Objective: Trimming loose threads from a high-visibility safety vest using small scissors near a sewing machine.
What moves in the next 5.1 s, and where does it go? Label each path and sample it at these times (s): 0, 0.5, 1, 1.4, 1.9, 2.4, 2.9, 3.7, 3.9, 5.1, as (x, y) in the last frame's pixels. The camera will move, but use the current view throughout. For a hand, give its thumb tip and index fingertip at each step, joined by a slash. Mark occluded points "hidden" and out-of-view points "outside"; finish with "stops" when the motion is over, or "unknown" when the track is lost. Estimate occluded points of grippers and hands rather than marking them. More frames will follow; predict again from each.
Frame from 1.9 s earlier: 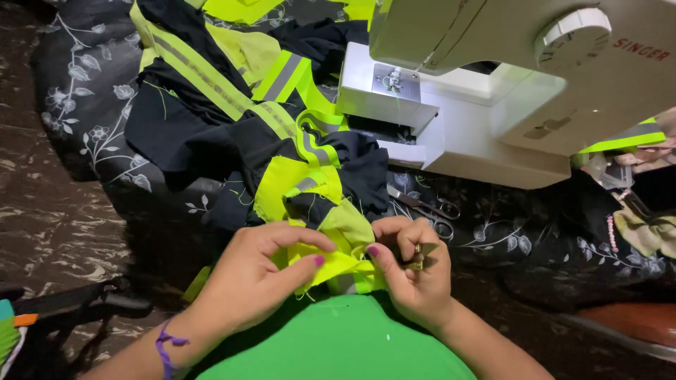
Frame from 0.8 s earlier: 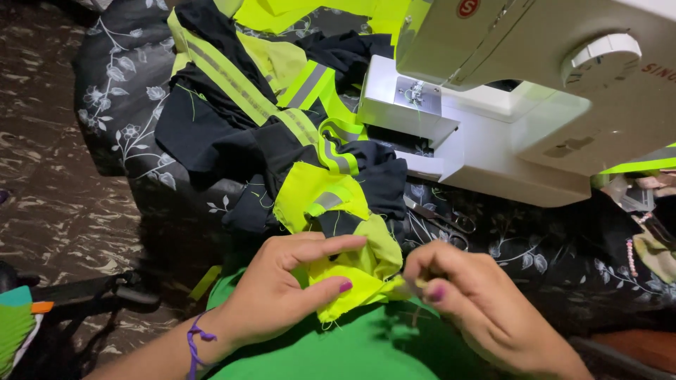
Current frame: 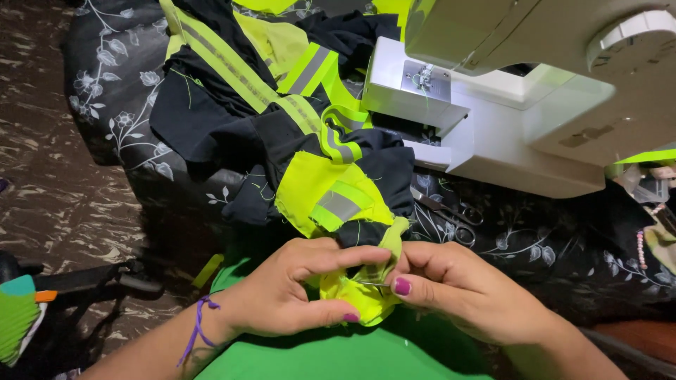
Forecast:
small brass thread snips: (378, 284) (376, 285) (381, 287) (379, 287) (375, 289) (377, 294) (379, 295) (450, 281) (422, 250) (413, 217)
left hand: (360, 316)/(385, 255) (359, 316)/(387, 255) (361, 316)/(388, 254) (364, 315)/(391, 255) (364, 318)/(393, 258) (365, 319)/(395, 253) (366, 323)/(395, 256) (367, 311)/(377, 219) (373, 315)/(372, 209) (332, 275)/(325, 265)
right hand: (395, 281)/(406, 301) (390, 285)/(394, 295) (397, 288)/(402, 301) (394, 286)/(402, 299) (389, 289)/(394, 300) (388, 293)/(390, 303) (394, 295)/(388, 303) (405, 286)/(410, 261) (364, 280)/(380, 249) (374, 230)/(381, 242)

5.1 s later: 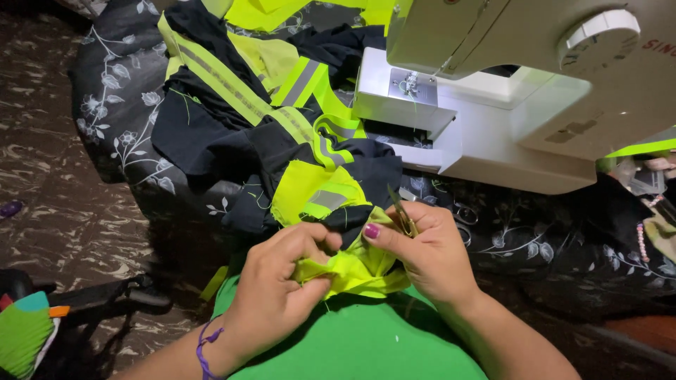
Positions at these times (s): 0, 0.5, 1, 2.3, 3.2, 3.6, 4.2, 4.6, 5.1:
small brass thread snips: (402, 216) (392, 213) (387, 221) (378, 269) (380, 272) (376, 272) (381, 277) stops
left hand: (327, 276)/(318, 266) (330, 272)/(356, 249) (344, 254)/(353, 251) (359, 284)/(377, 250) (365, 288)/(383, 252) (366, 290)/(386, 255) (363, 290)/(388, 253) stops
right hand: (365, 231)/(372, 242) (359, 230)/(386, 246) (360, 238)/(375, 251) (386, 272)/(399, 305) (389, 276)/(399, 308) (385, 276)/(404, 308) (389, 278)/(410, 309) stops

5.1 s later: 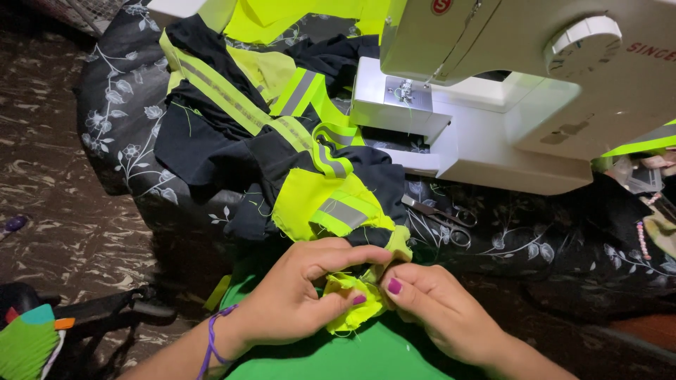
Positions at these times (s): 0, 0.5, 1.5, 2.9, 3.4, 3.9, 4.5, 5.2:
left hand: (364, 294)/(389, 256) (365, 294)/(391, 257) (359, 295)/(388, 254) (363, 300)/(393, 260) (360, 299)/(394, 259) (354, 302)/(394, 261) (359, 303)/(397, 261) (362, 304)/(395, 260)

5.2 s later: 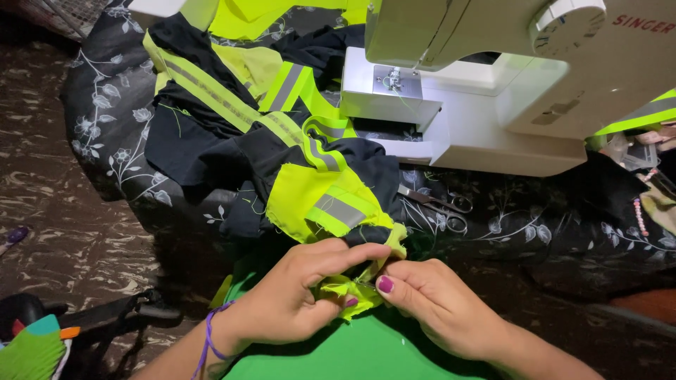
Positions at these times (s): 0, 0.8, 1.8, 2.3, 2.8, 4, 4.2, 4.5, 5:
small brass thread snips: (372, 283) (402, 240) (408, 272) (389, 270) (382, 270) (427, 232) (429, 212) (433, 199) (394, 276)
left hand: (356, 295)/(386, 248) (355, 263)/(320, 242) (363, 276)/(353, 277) (366, 280)/(349, 285) (368, 282)/(335, 290) (370, 288)/(358, 283) (367, 284)/(365, 272) (364, 281)/(354, 274) (361, 285)/(349, 278)
right hand: (379, 281)/(407, 310) (361, 244)/(403, 265) (420, 257)/(397, 284) (400, 264)/(415, 303) (390, 264)/(420, 295) (379, 257)/(411, 238) (381, 239)/(422, 235) (383, 229)/(424, 221) (409, 266)/(412, 310)

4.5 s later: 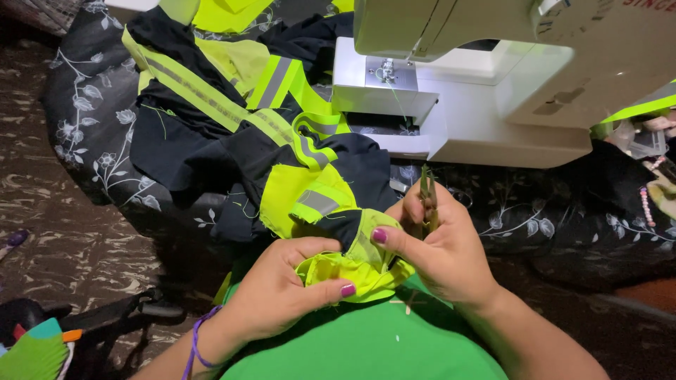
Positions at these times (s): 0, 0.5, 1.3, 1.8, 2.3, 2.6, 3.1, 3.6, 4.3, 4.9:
small brass thread snips: (428, 201) (389, 281) (385, 280) (382, 279) (386, 280) (382, 280) (389, 280) (388, 288) (383, 286) (388, 280)
left hand: (357, 287)/(348, 279) (355, 291)/(342, 284) (360, 294)/(336, 299) (363, 294)/(336, 298) (362, 293)/(338, 297) (363, 295)/(339, 299) (357, 294)/(355, 288) (353, 295)/(359, 283) (350, 296)/(359, 285) (346, 297)/(359, 283)
right hand: (375, 233)/(419, 223) (404, 271)/(408, 315) (397, 269)/(401, 311) (390, 271)/(419, 307) (395, 270)/(412, 312) (388, 270)/(415, 306) (397, 268)/(408, 308) (396, 276)/(419, 311) (389, 276)/(414, 311) (394, 268)/(405, 307)

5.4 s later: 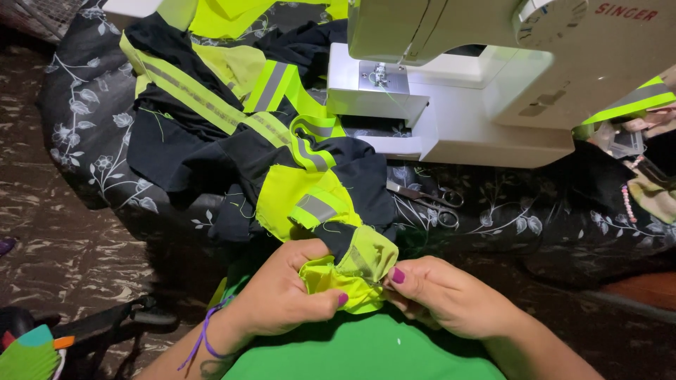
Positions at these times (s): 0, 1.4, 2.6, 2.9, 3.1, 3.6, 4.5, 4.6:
small brass thread snips: (384, 283) (380, 283) (408, 215) (412, 225) (407, 233) (365, 294) (353, 286) (353, 286)
left hand: (342, 291)/(355, 278) (347, 290)/(362, 277) (337, 310)/(339, 301) (342, 307)/(337, 302) (338, 313)/(338, 304) (337, 323)/(337, 313) (340, 328)/(332, 321) (339, 326)/(331, 322)
right hand: (390, 272)/(409, 307) (386, 273)/(406, 311) (364, 245)/(403, 238) (367, 242)/(407, 240) (371, 250)/(405, 249) (374, 288)/(393, 331) (361, 284)/(392, 312) (360, 285)/(392, 313)

